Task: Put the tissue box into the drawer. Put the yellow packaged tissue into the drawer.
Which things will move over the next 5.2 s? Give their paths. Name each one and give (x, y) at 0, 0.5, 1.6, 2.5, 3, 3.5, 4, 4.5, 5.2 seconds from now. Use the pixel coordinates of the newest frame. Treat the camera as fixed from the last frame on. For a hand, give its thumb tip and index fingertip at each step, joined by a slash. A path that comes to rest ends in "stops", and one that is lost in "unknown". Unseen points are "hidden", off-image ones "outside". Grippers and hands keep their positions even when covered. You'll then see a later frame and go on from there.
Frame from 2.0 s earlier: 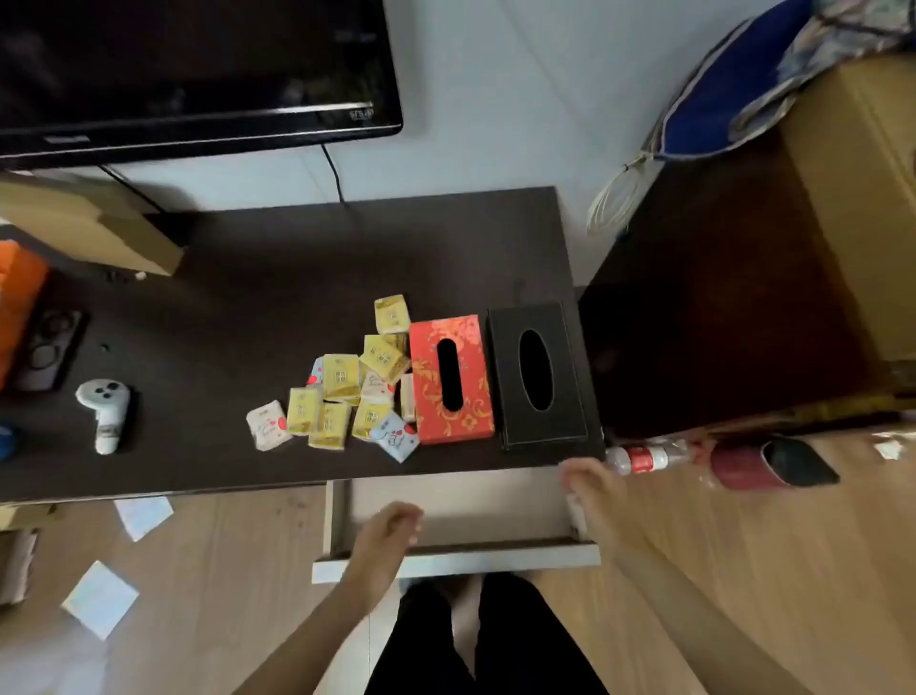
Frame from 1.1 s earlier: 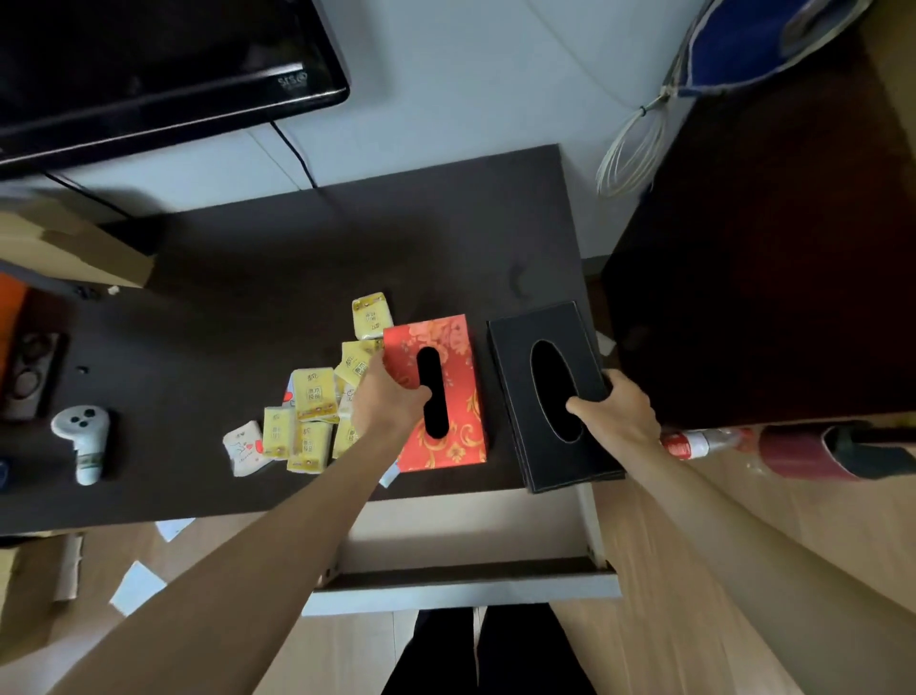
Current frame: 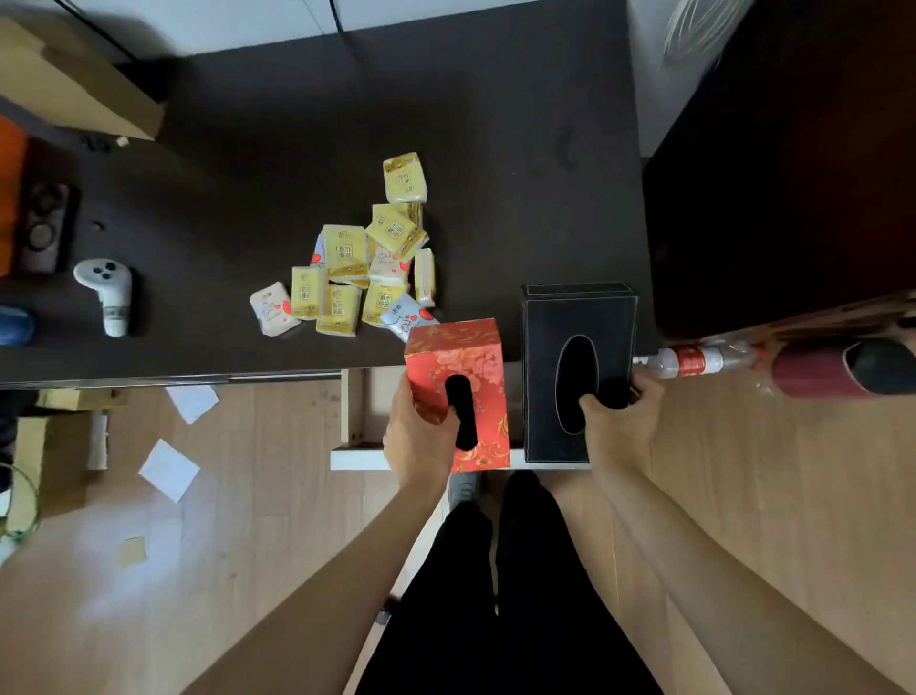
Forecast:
red floral tissue box: (459, 397) (465, 473) (450, 479) (489, 478) (497, 487) stops
black leather tissue box: (578, 377) (574, 458) (528, 463) (570, 466) (555, 474) stops
yellow tissue pack: (345, 249) (345, 249) (345, 249) (345, 249) (345, 249) (343, 250) (355, 263) (384, 366) (413, 406)
yellow tissue pack: (425, 277) (425, 277) (425, 277) (425, 277) (425, 277) (425, 270) (485, 299) (481, 318) (442, 403)
left hand: (457, 398)/(425, 379) (459, 473)/(430, 449) (441, 457)/(420, 443) (483, 464)/(457, 449) (450, 479)/(449, 469) (329, 274)/(325, 244) (334, 269)/(313, 228) (364, 367)/(363, 339) (392, 412)/(399, 383)
right hand: (584, 399)/(623, 379) (581, 478)/(618, 457) (538, 447)/(551, 383) (579, 448)/(590, 384) (518, 401)/(513, 389) (410, 282)/(437, 273) (490, 307)/(508, 284) (498, 352)/(469, 283) (428, 426)/(439, 372)

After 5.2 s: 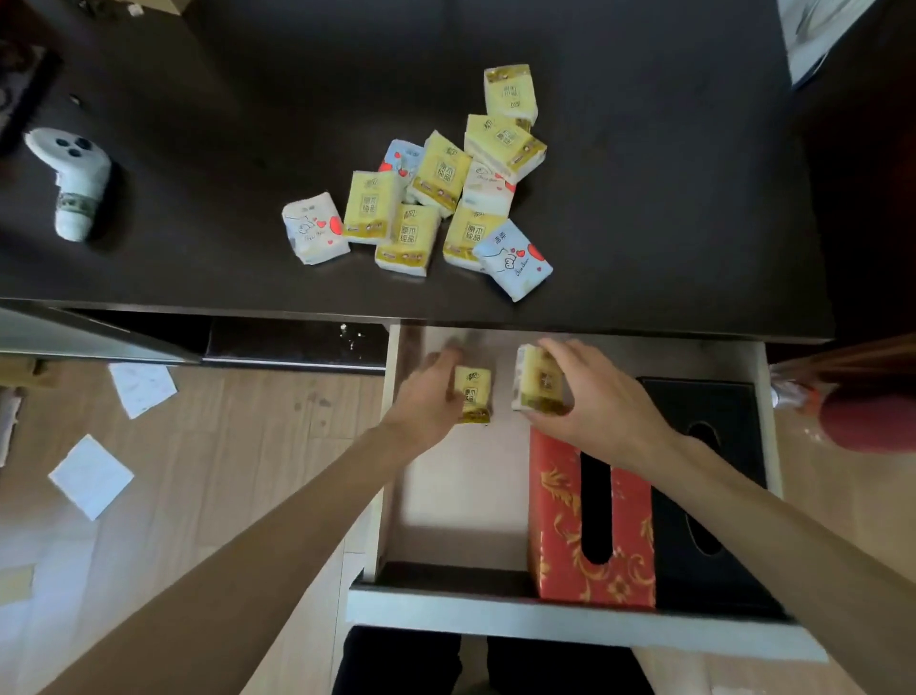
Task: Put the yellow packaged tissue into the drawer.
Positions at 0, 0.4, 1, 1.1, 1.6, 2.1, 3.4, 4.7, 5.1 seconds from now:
yellow tissue pack: (540, 380) (514, 381) (508, 396) (508, 401) (505, 398) (499, 402) (498, 420) stops
yellow tissue pack: (409, 238) (409, 238) (409, 238) (409, 238) (409, 238) (409, 238) (431, 302) (453, 465) (445, 474)
yellow tissue pack: (471, 238) (471, 238) (471, 238) (471, 238) (471, 238) (471, 238) (480, 289) (494, 485) (490, 505)
left hand: (451, 395)/(461, 359) (458, 410)/(456, 376) (470, 438)/(477, 379) (468, 429)/(471, 374) (465, 411)/(477, 372) (474, 424)/(478, 377) (445, 327)/(428, 301) (448, 481)/(449, 436) (453, 468)/(461, 424)
right hand: (520, 409)/(537, 338) (510, 413)/(513, 351) (519, 422)/(517, 369) (518, 429)/(518, 383) (521, 424)/(510, 373) (500, 427)/(501, 369) (476, 325)/(493, 310) (492, 490)/(498, 452) (483, 475)/(487, 436)

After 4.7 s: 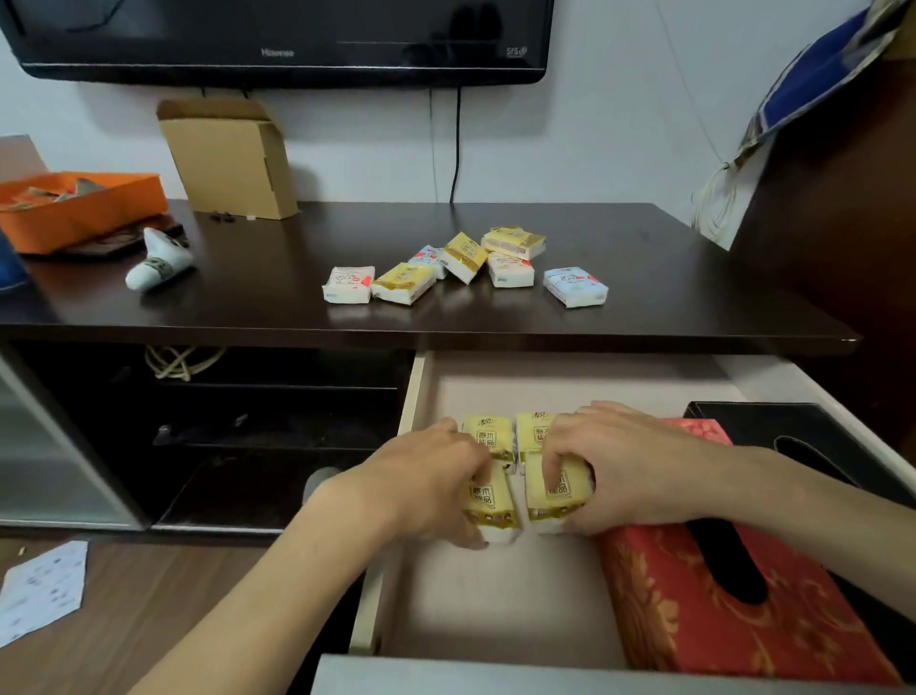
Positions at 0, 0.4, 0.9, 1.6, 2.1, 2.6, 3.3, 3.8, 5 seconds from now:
yellow tissue pack: (555, 487) (555, 512) (558, 510) (551, 498) (551, 498) (551, 498) (551, 498) (551, 498) (555, 507)
yellow tissue pack: (404, 282) (404, 282) (404, 282) (404, 282) (431, 299) (432, 305) (439, 305) (511, 533) (509, 612)
yellow tissue pack: (462, 257) (462, 257) (462, 257) (462, 257) (462, 257) (461, 253) (521, 270) (581, 564) (586, 614)
left hand: (484, 545)/(480, 481) (491, 517)/(495, 463) (505, 510)/(492, 468) (466, 330)/(465, 302) (443, 310)/(430, 294) (448, 313)/(427, 304) (459, 322)/(433, 297) (534, 584)/(488, 508) (501, 525)/(505, 517)
right hand: (551, 529)/(550, 480) (536, 503)/(533, 459) (549, 516)/(556, 456) (528, 316)/(513, 296) (503, 302)/(499, 275) (456, 275)/(464, 230) (501, 303)/(525, 253) (594, 627)/(554, 527) (556, 500)/(528, 508)

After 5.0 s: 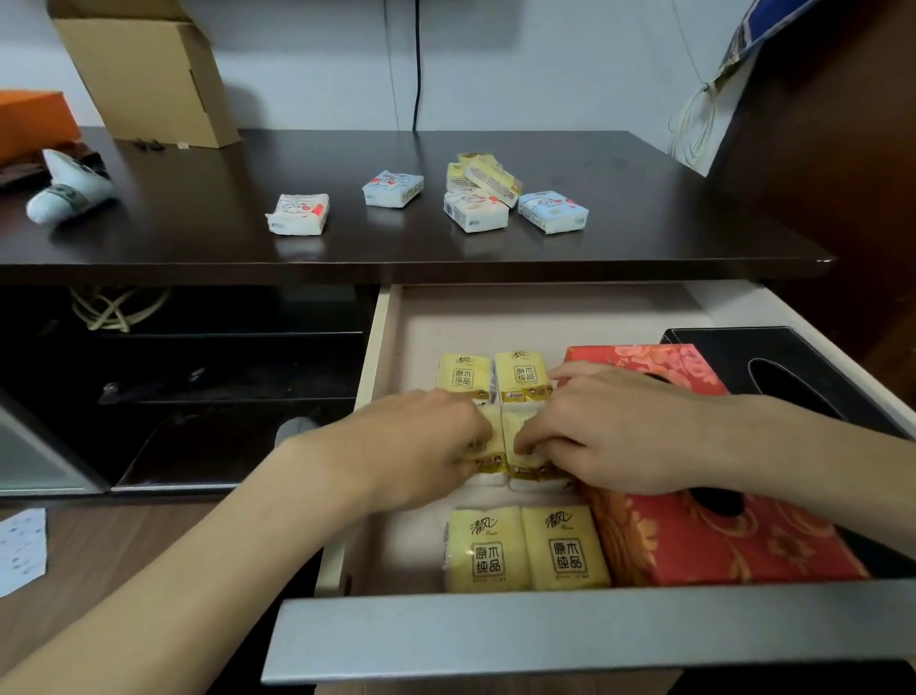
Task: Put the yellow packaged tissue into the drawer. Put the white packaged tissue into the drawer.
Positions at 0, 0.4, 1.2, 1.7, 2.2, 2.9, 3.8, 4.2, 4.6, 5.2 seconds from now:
yellow tissue pack: (465, 378) (480, 381) (469, 405) (469, 405) (469, 405) (469, 405) (469, 405) (469, 405) hidden hidden
yellow tissue pack: (522, 377) (522, 383) (528, 402) (528, 402) (528, 402) (528, 402) (528, 402) (528, 402) hidden hidden
yellow tissue pack: (484, 441) (473, 470) stops
yellow tissue pack: (531, 441) (539, 470) stops
light blue cartoon tissue pack: (552, 212) (552, 212) (552, 212) (555, 201) (560, 195) (545, 205) (548, 192) (533, 353) (534, 375) (530, 374)
light blue cartoon tissue pack: (394, 189) (394, 189) (394, 189) (394, 189) (410, 183) (404, 193) (467, 209) (471, 376) (471, 390) (476, 384)
white cartoon tissue pack: (475, 209) (475, 209) (475, 209) (486, 209) (444, 220) stops
left hand: (476, 460)/(480, 453) (482, 403)/(480, 390) (483, 320)/(490, 321) (485, 219)/(488, 205) (428, 169)/(426, 172) (404, 193)/(393, 200) (466, 239)/(438, 224) (468, 410)/(461, 363) (468, 422)/(476, 358) (449, 332)/(459, 303)
right hand: (533, 431)/(503, 442) (543, 368)/(509, 367) (542, 286)/(516, 275) (549, 207)/(547, 192) (544, 214)/(571, 161) (517, 225)/(530, 191) (521, 230)/(549, 195) (514, 397)/(521, 339) (517, 412)/(502, 331) (521, 332)/(513, 312)

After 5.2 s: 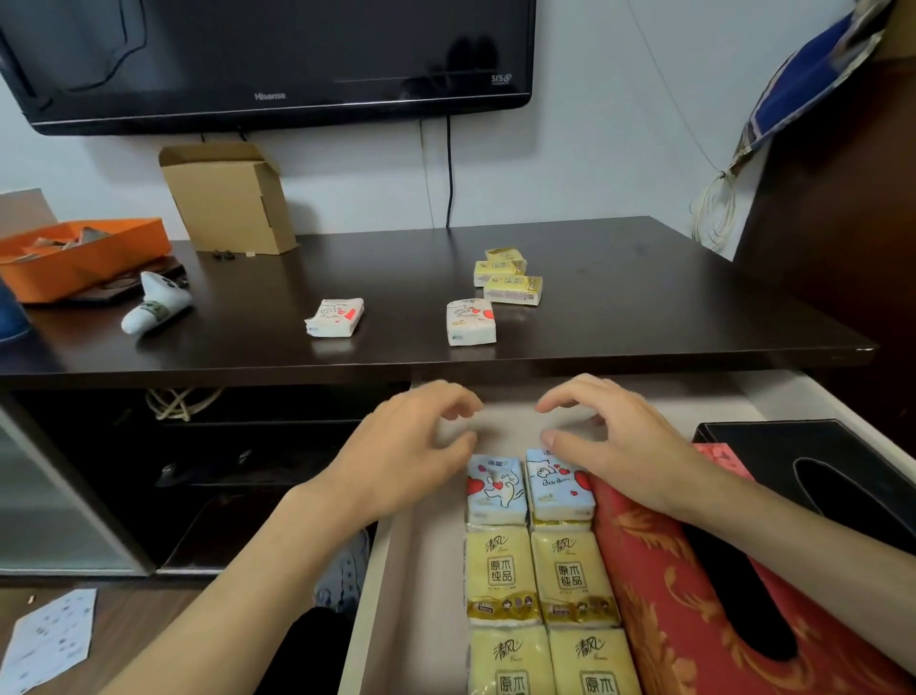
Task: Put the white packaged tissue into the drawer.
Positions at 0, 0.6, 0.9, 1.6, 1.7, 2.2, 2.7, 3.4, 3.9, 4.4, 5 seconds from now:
white cartoon tissue pack: (335, 317) (365, 315) (416, 337) (445, 409) (465, 444) (495, 486) (485, 520) (478, 523) (460, 549) (496, 573) (501, 563)
white cartoon tissue pack: (471, 321) (471, 323) (485, 328) (556, 394) (569, 439) (578, 460) (574, 477) (570, 534) (575, 542) (573, 569) (571, 562)
left hand: (473, 433)/(482, 404) (379, 343)/(375, 328) (410, 349)/(426, 360) (471, 441)/(455, 339) (493, 483)/(481, 370) (541, 499)/(507, 465) (474, 484)/(503, 484) (479, 481)/(495, 482) (479, 527)/(511, 526) (512, 541)/(540, 553) (499, 621)/(508, 549)
right hand: (543, 433)/(535, 411) (476, 344)/(470, 310) (480, 347)/(500, 329) (549, 446)/(551, 356) (564, 491)/(555, 403) (574, 509)/(568, 420) (571, 527)/(559, 440) (571, 590)/(545, 491) (581, 606)/(545, 505) (564, 610)/(547, 545) (563, 592)/(552, 553)

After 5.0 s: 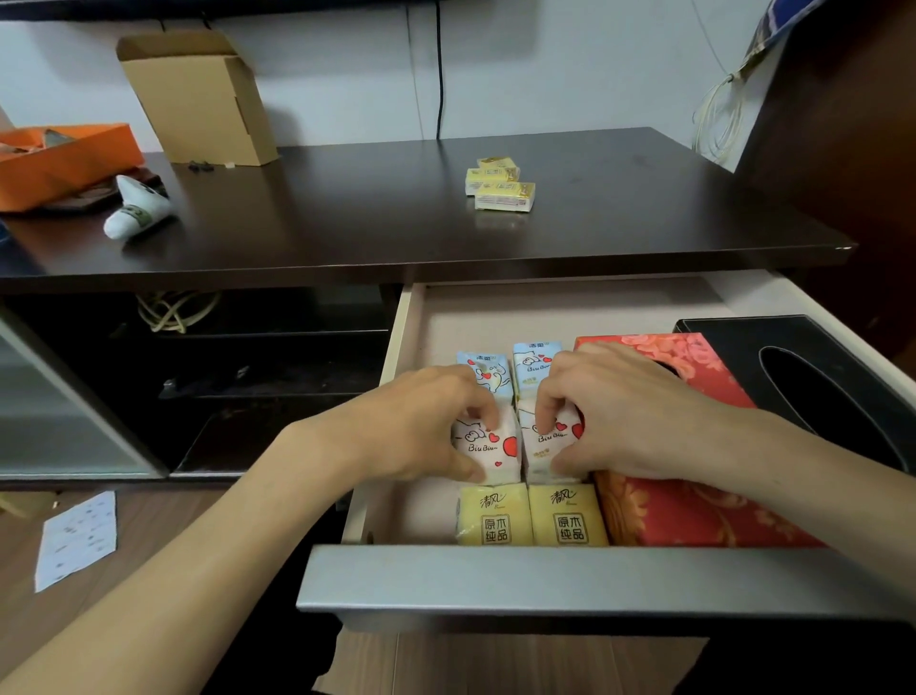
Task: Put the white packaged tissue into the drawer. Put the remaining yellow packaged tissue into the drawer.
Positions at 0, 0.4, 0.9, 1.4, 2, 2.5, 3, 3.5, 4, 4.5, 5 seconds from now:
yellow tissue pack: (505, 196) (505, 196) (505, 196) (505, 196) (454, 198) (450, 206) (460, 213) (462, 225) (469, 254) (505, 398) (497, 483)
yellow tissue pack: (487, 181) (487, 181) (487, 181) (487, 181) (487, 181) (498, 190) (533, 206) (533, 220) (536, 249) (580, 395) (577, 478)
left hand: (485, 480)/(495, 425) (513, 436)/(508, 402) (485, 371)/(475, 365) (468, 242)/(484, 230) (448, 210)/(440, 194) (482, 221)/(441, 204) (473, 227)/(450, 216) (471, 241)/(465, 223) (474, 282)/(469, 251) (503, 447)/(525, 356) (483, 527)/(518, 441)
right hand: (542, 456)/(534, 425) (535, 405)/(543, 406) (549, 351)/(520, 356) (569, 225)/(549, 218) (538, 196)/(525, 161) (511, 198)/(519, 200) (522, 229)/(536, 214) (527, 246)/(539, 221) (529, 280)/(543, 237) (579, 456)/(548, 345) (585, 538)/(568, 453)

